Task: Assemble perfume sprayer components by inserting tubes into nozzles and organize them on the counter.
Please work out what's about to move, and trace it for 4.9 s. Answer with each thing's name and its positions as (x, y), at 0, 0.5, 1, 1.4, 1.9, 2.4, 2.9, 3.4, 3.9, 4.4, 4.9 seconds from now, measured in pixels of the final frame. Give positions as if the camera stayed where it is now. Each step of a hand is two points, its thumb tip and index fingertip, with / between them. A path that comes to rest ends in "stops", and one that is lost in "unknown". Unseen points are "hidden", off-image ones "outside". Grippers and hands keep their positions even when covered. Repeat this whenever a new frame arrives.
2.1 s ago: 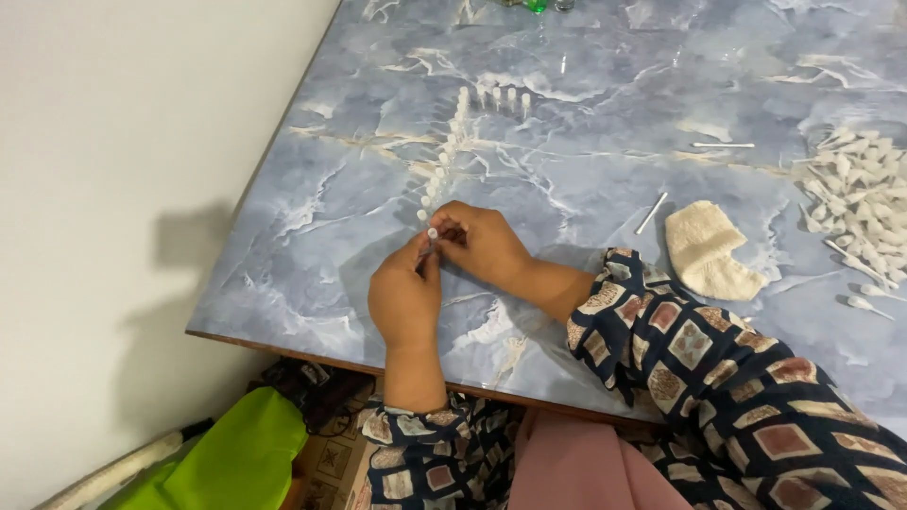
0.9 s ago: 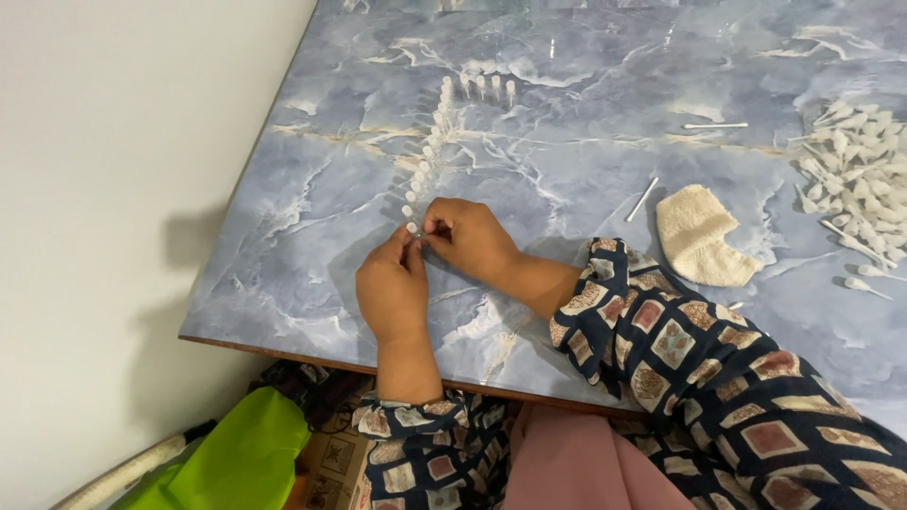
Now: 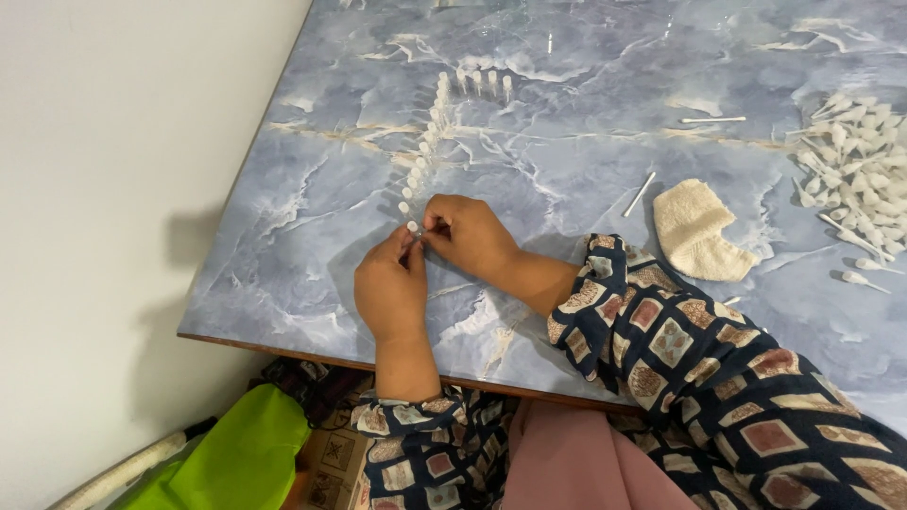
small clear vial with white cap: (414, 229) (414, 228) (408, 226) (399, 223) (406, 227) (430, 216) stops
left hand: (417, 246)/(408, 228) (419, 246)/(408, 227) (419, 260)/(391, 239) (409, 242)/(391, 226) (415, 244)/(398, 229) (564, 168)/(533, 117) (677, 159)/(676, 125) (689, 175)/(690, 134) (692, 176)/(697, 137) outside outside
right hand: (426, 235)/(430, 225) (426, 236)/(430, 226) (441, 229)/(442, 215) (428, 235)/(425, 221) (427, 240)/(423, 227) (570, 144)/(571, 114) (660, 166)/(660, 154) (670, 181)/(670, 166) (679, 178)/(676, 163) outside outside

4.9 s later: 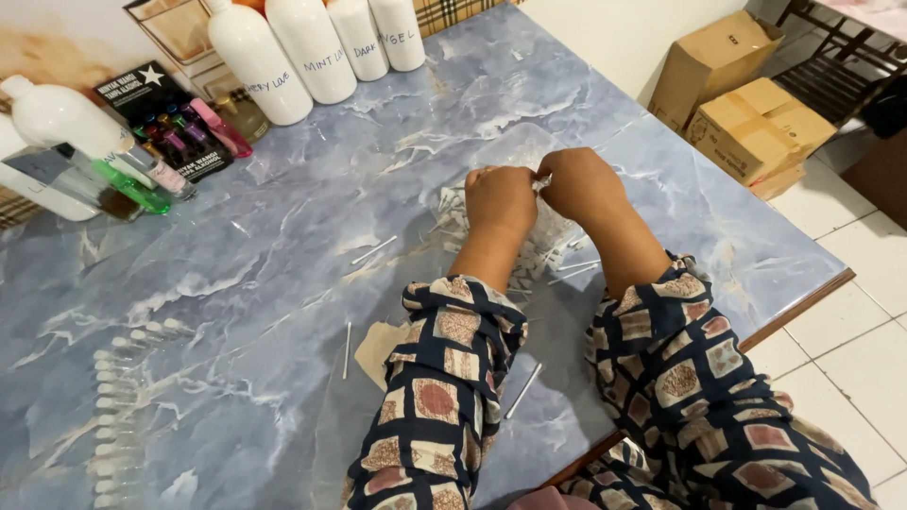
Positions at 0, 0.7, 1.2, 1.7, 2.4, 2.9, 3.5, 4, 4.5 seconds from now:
small clear uncapped vial: (540, 183) (460, 159) (354, 248) (357, 257) stops
left hand: (533, 189)/(533, 183) (449, 163)/(451, 151) (359, 263)/(354, 250) (357, 265)/(357, 249) (365, 264)/(353, 247) (364, 265)/(351, 247) (356, 264)/(346, 247) stops
right hand: (545, 190)/(540, 175) (466, 166)/(466, 145) (361, 249)/(360, 233) (366, 269)/(347, 240) (368, 269)/(350, 241) (366, 270)/(346, 243) stops

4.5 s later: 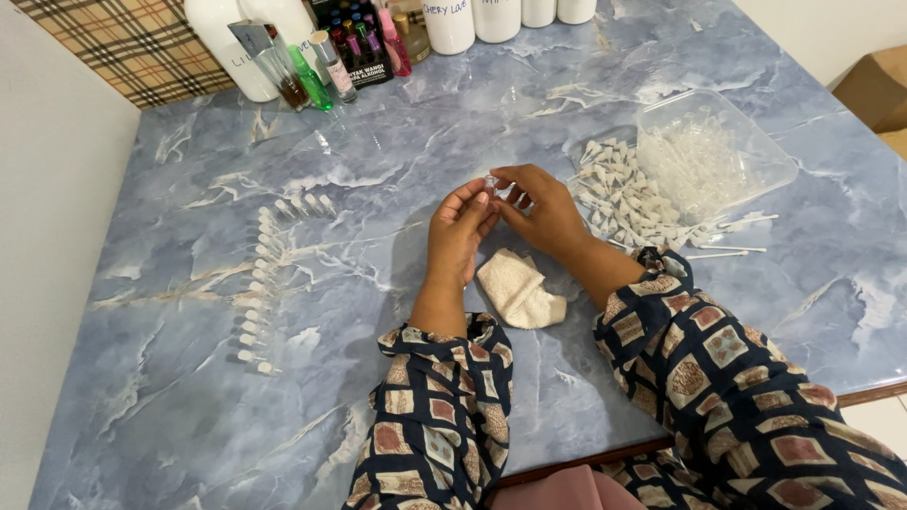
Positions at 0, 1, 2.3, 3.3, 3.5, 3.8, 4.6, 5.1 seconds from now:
right hand: (494, 203)/(493, 171) (494, 207)/(488, 180) (496, 198)/(491, 184) (499, 186)/(496, 173) stops

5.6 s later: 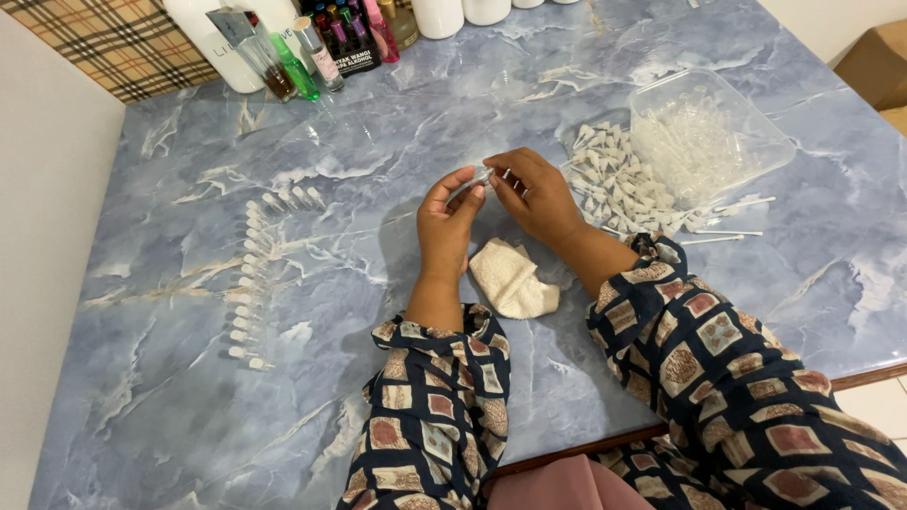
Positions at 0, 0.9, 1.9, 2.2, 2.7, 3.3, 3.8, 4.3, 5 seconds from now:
small clear uncapped vial: (473, 181) (485, 176) (484, 177) (483, 177) (474, 177) (480, 175) (452, 165) (460, 170) (496, 171)
cream cloth: (510, 280) (510, 280) (510, 280) (510, 280) (510, 280) (510, 280) (510, 280) (524, 278) (520, 185)
left hand: (484, 188)/(470, 168) (493, 186)/(489, 166) (493, 187)/(489, 167) (493, 188)/(488, 169) (477, 184)/(462, 168) (484, 187)/(467, 165) (457, 179)/(448, 160) (468, 181)/(460, 164) (501, 189)/(492, 165)
right hand: (492, 175)/(486, 160) (488, 174)/(484, 160) (488, 174)/(486, 161) (489, 174)/(485, 160) (492, 174)/(489, 161) (494, 170)/(488, 158) (490, 207)/(483, 201) (509, 259)/(496, 242) (520, 159)/(537, 125)

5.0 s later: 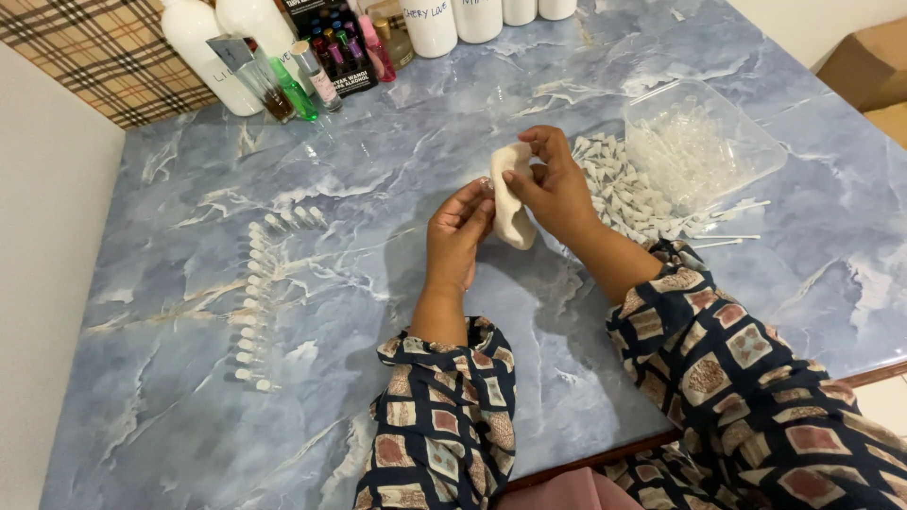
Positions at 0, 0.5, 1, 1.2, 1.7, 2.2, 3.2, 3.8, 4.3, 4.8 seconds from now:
small clear uncapped vial: (486, 186) (477, 183) (478, 185) (477, 187) (472, 198) (463, 199) (468, 192) stops
cream cloth: (510, 198) (499, 210) (501, 209) (501, 211) (502, 207) (493, 213) (492, 201) (501, 218) stops
left hand: (492, 202)/(483, 180) (482, 197)/(473, 180) (483, 198)/(475, 181) (479, 197)/(470, 180) (483, 196)/(473, 181) (474, 199)/(463, 173) (471, 196)/(470, 188) (465, 193)/(466, 184) (469, 195)/(471, 182) (455, 191)/(461, 182)
right hand: (509, 173)/(525, 140) (487, 194)/(484, 172) (487, 191)/(487, 173) (486, 191)/(485, 174) (494, 182)/(495, 165) (479, 200)/(478, 175) (485, 209)/(478, 183) (486, 201)/(484, 178) stops

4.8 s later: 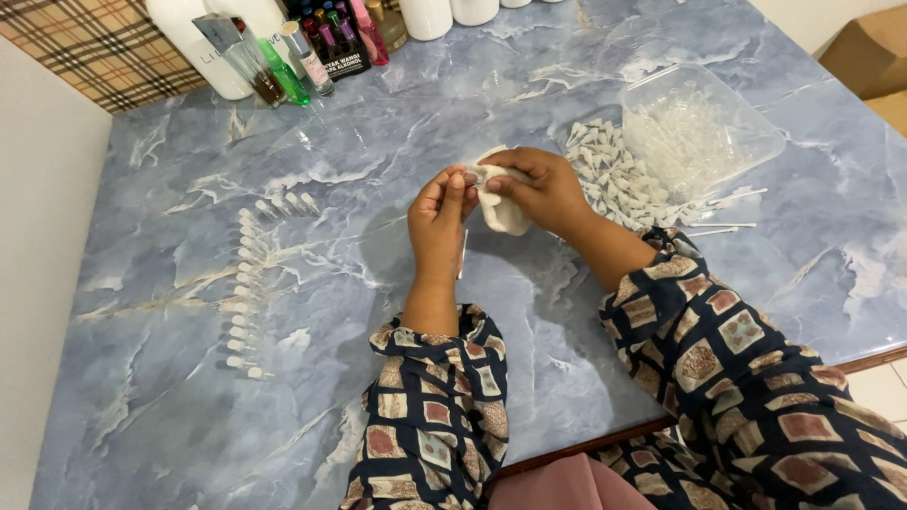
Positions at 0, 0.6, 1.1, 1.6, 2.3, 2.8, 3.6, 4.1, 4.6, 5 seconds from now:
small clear uncapped vial: (471, 177) (470, 175) (472, 178) (464, 174) (475, 176) (460, 177) (454, 179) (456, 182) (442, 184) (461, 195)
cream cloth: (500, 198) (497, 195) (501, 201) (491, 204) (501, 204) (517, 233) (507, 270) stops
white cotton swab: (462, 255) (462, 255) (462, 255) (462, 255) (462, 255) (462, 255) (466, 250) (473, 244) (482, 176) (481, 180)
left hand: (456, 176)/(462, 167) (470, 182)/(467, 165) (473, 182)/(471, 169) (465, 181)/(458, 167) (478, 186)/(469, 169) (467, 180)/(458, 169) (460, 182)/(451, 169) (461, 183)/(453, 171) (452, 186)/(446, 173) (475, 195)/(471, 180)
right hand: (487, 184)/(484, 164) (488, 177)/(482, 158) (489, 179)/(484, 165) (478, 188)/(475, 165) (487, 176)/(480, 169) (493, 217)/(492, 199) (474, 242)/(481, 234) (489, 243)/(487, 233) (505, 172)/(503, 168) (505, 173)/(502, 177)

